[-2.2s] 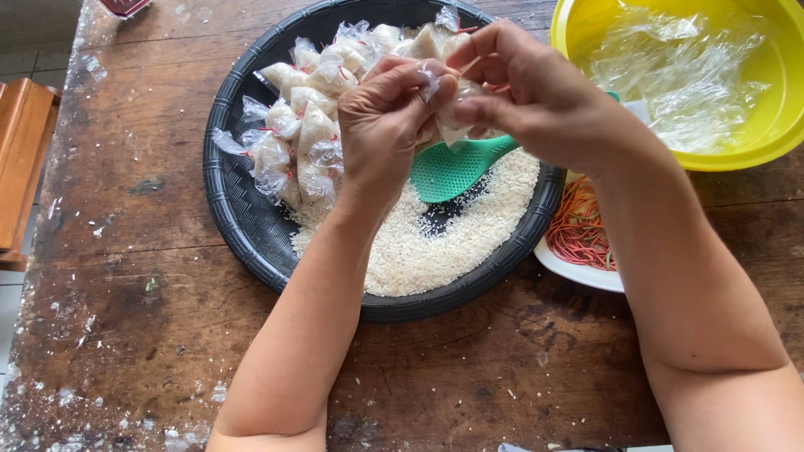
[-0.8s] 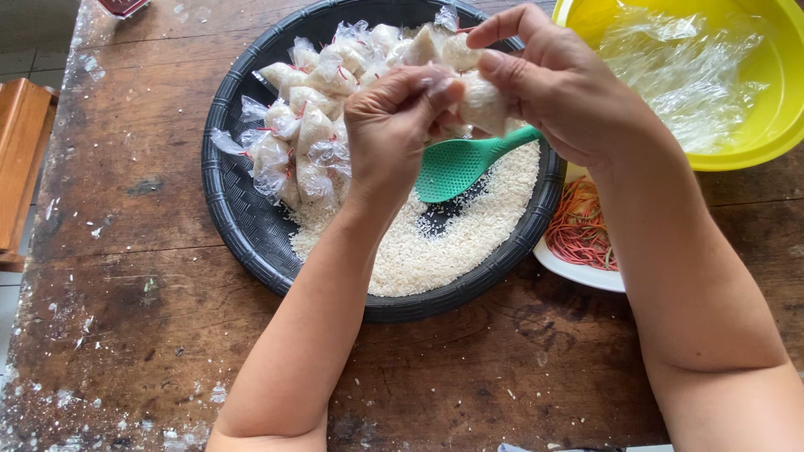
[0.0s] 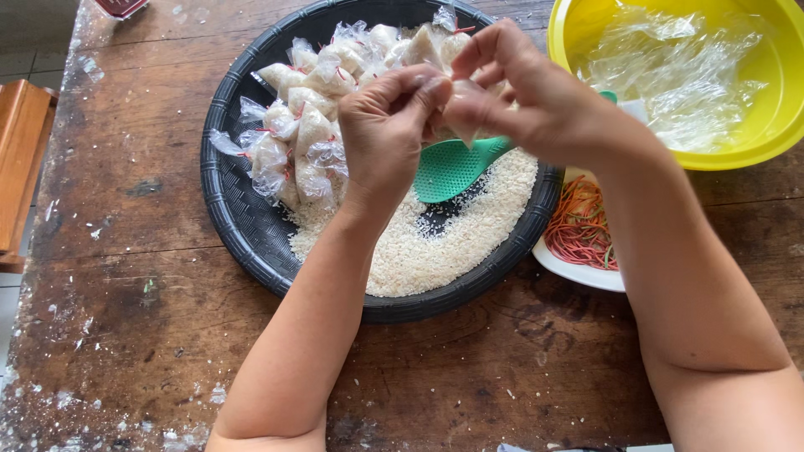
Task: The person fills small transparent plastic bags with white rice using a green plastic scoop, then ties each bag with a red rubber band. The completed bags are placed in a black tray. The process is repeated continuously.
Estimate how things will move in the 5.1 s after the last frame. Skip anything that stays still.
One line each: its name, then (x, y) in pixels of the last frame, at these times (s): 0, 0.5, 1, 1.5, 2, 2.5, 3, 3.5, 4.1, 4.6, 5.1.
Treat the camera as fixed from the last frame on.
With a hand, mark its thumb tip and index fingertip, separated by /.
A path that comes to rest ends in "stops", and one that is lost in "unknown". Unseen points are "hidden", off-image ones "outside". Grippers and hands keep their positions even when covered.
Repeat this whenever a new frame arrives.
small clear plastic bag of rice: (464, 110) (472, 107) (479, 122) (499, 123) (536, 108) (564, 95) (563, 98) (559, 95) (477, 129) (483, 130) (463, 103)
small bunch of red rubber bands: hidden hidden hidden hidden hidden hidden (629, 219) (505, 189) (460, 223) stops
left hand: (442, 81)/(447, 77) (443, 86)/(447, 74) (462, 101)/(466, 95) (469, 107)/(472, 91) (478, 110)/(486, 81) (573, 240)/(570, 244) (598, 214)/(612, 213) (489, 181)/(492, 184) (466, 102)/(465, 93) (456, 98)/(460, 86) (444, 89)/(447, 80)
right hand: (449, 133)/(461, 64) (471, 96)/(458, 97) (468, 117)/(460, 120) (474, 114)/(476, 124) (515, 100)/(510, 102) (532, 81)/(549, 77) (533, 81)/(549, 72) (531, 82)/(540, 81) (455, 126)/(465, 127) (474, 111)/(477, 64) (488, 134)/(503, 138)

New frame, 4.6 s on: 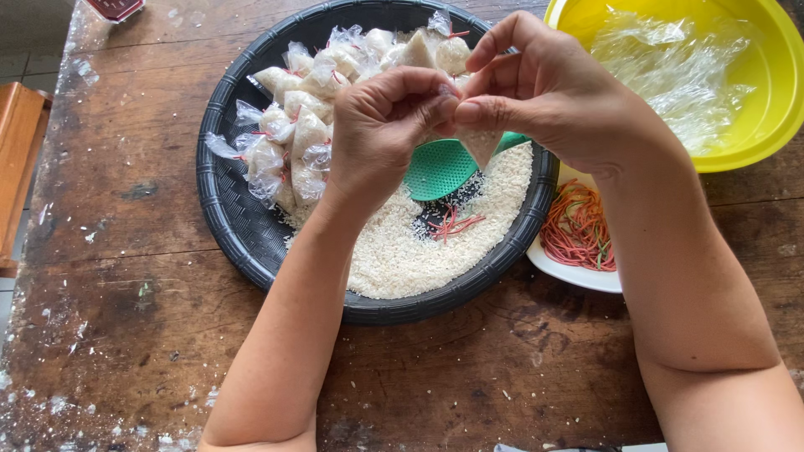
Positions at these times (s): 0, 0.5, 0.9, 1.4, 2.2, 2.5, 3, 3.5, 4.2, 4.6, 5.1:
small clear plastic bag of rice: (477, 133) (458, 106) (451, 109) (451, 111) (467, 146) (432, 86) (464, 96) (456, 85) (458, 121) (462, 128) (458, 146)
red rubber band: hidden hidden hidden (460, 204) (469, 120) (433, 121) (439, 86) (440, 113) (453, 92) (455, 100) (453, 110)
left hand: (450, 101)/(454, 89) (438, 93)/(442, 84) (434, 95)/(435, 86) (435, 99)/(436, 94) (462, 128)/(466, 128) (410, 80)/(412, 87) (425, 98)/(428, 93) (426, 86)/(425, 95) (437, 104)/(441, 92) (446, 107)/(449, 97) (458, 119)/(449, 112)
right hand: (469, 115)/(471, 68) (483, 137)/(498, 141) (449, 231)/(474, 216) (473, 213)/(479, 205) (481, 119)/(483, 109) (446, 121)/(458, 132) (463, 101)/(456, 92) (461, 116)/(469, 123) (486, 80)/(484, 87) (481, 98)/(469, 66) (459, 113)/(457, 105)

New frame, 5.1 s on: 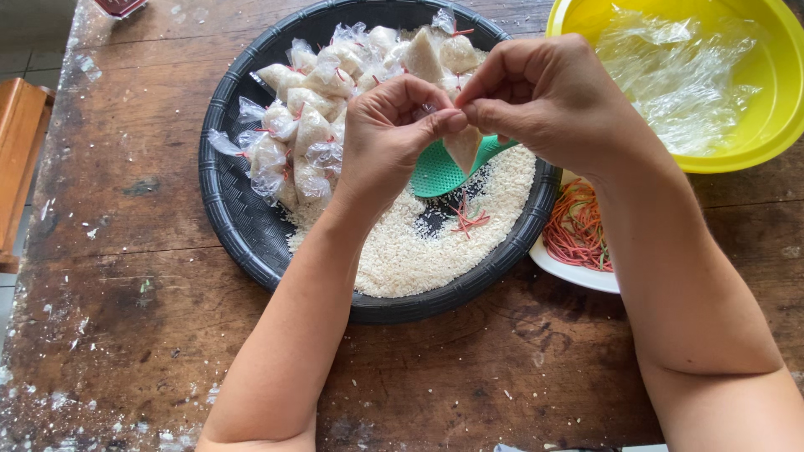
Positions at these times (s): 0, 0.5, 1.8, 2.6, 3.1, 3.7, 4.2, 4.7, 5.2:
small clear plastic bag of rice: (461, 144) (463, 138) (457, 150) (450, 146) (450, 148) (454, 140) (465, 139) (463, 132) (452, 118)
red rubber band: (457, 108) (462, 104) (455, 99) (448, 112) (444, 116) (455, 113) (456, 96) (452, 93) (438, 100)
left hand: (462, 117)/(453, 109) (456, 109)/(455, 99) (454, 111)/(450, 100) (442, 103)/(441, 93) (441, 102)/(436, 87) (436, 98)/(440, 88) (448, 106)/(454, 93) (447, 100)/(453, 88) (424, 84)/(434, 79)
right hand: (463, 111)/(461, 102) (469, 107)/(472, 72) (469, 111)/(470, 109) (458, 126)/(456, 122) (449, 115)/(452, 107) (463, 110)/(469, 101) (456, 100)/(474, 94) (463, 90)/(478, 84) (462, 106)/(475, 111)

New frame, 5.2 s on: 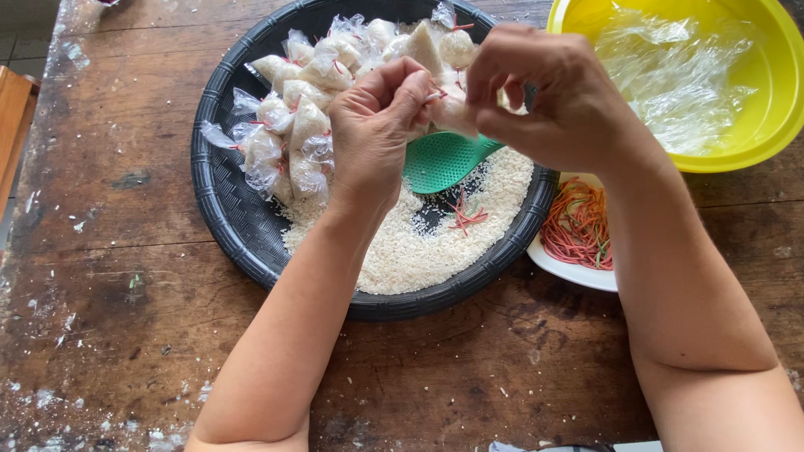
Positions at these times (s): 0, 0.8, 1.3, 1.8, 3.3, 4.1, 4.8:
small clear plastic bag of rice: (452, 113) (494, 119) stops
small clear plastic bag of rice: hidden hidden hidden hidden (450, 127) (441, 121) (408, 102)
left hand: (424, 78)/(434, 73) (422, 84)/(419, 56) (429, 87)/(425, 57) (429, 88)/(427, 62) (448, 98)/(444, 102) (431, 84)/(435, 92) (395, 61)/(397, 65)
right hand: (462, 101)/(476, 106) (553, 50)/(551, 39) (614, 105)/(593, 104) (619, 49)/(610, 45) (453, 119)/(460, 115) (460, 122)/(445, 115) (485, 164)/(474, 148)

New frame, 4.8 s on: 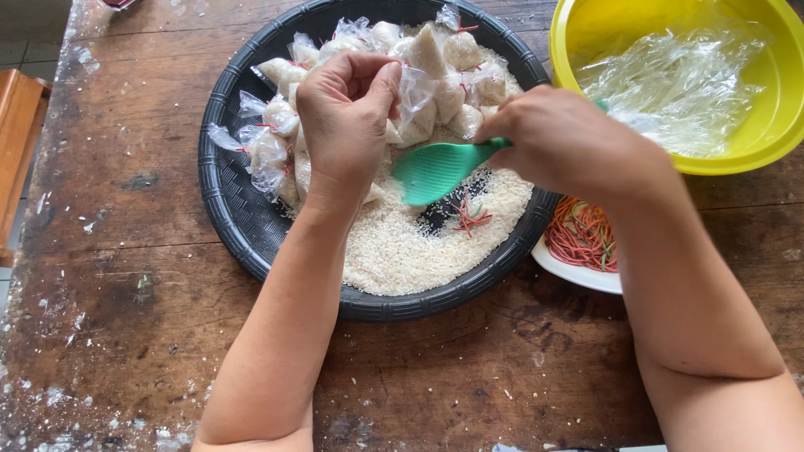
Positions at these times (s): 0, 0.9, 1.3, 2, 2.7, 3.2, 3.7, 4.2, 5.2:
small clear plastic bag of rice: (412, 103) (413, 105) (432, 128) (429, 123) (432, 136) (423, 124) (435, 134) (422, 125) (423, 130)
green plastic scoop: (447, 167) (424, 205) (516, 109) (506, 150) (473, 153) (523, 105) (493, 74) (517, 145) (500, 122)
left hand: (399, 63)/(401, 66) (398, 71)/(400, 74) (430, 99)/(433, 106) (423, 89)/(425, 95) (423, 104)/(426, 109) (418, 87)/(426, 91) (430, 94)/(435, 102) (417, 81)/(421, 85) (418, 81)/(424, 86)
right hand: (489, 165)/(479, 149) (470, 193)/(465, 187) (589, 121)/(583, 82) (567, 159)/(566, 142) (542, 149)/(538, 153) (605, 116)/(604, 83) (579, 95)/(591, 73) (595, 136)/(588, 140) (583, 120)/(578, 96)

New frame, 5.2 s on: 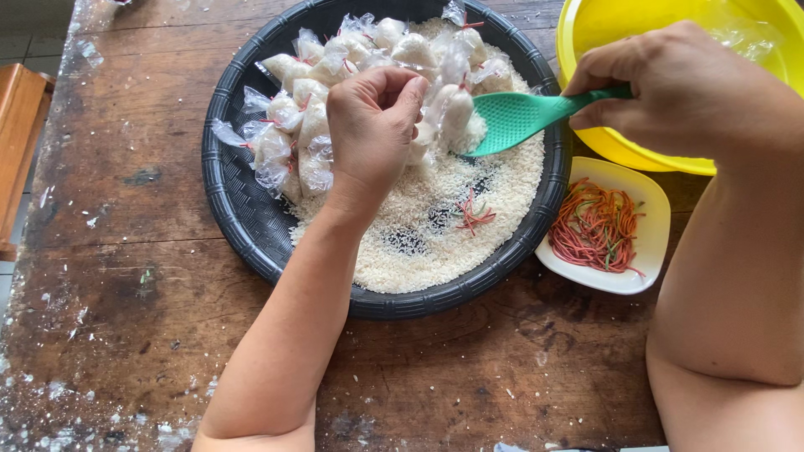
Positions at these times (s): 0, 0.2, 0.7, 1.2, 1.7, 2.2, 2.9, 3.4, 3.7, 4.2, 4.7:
small clear plastic bag of rice: (427, 128) (432, 129) (436, 133) (431, 127) (425, 126) (442, 140) (431, 129) (439, 133) (442, 142) (459, 140) (458, 136)
green plastic scoop: (505, 121) (515, 100) (505, 66) (494, 174) (431, 183) (525, 83) (494, 159) (479, 158) (474, 172) stops
left hand: (424, 79)/(429, 84) (427, 83)/(431, 87) (432, 86)/(437, 93) (425, 80)/(431, 83) (423, 79)/(427, 83) (436, 91)/(440, 96) (421, 81)/(425, 63) (431, 84)/(434, 62) (447, 92)/(449, 66) (491, 166)/(487, 138) (482, 158)/(481, 137)
right hand: (588, 120)/(584, 95) (595, 110)/(595, 82) (590, 87)/(601, 56) (555, 171)/(541, 142) (478, 160)/(483, 170) (606, 106)/(615, 78) (565, 145)/(555, 127) (532, 134)/(513, 121) (463, 149)/(462, 126) (466, 121)/(477, 105) (490, 122)/(480, 91)

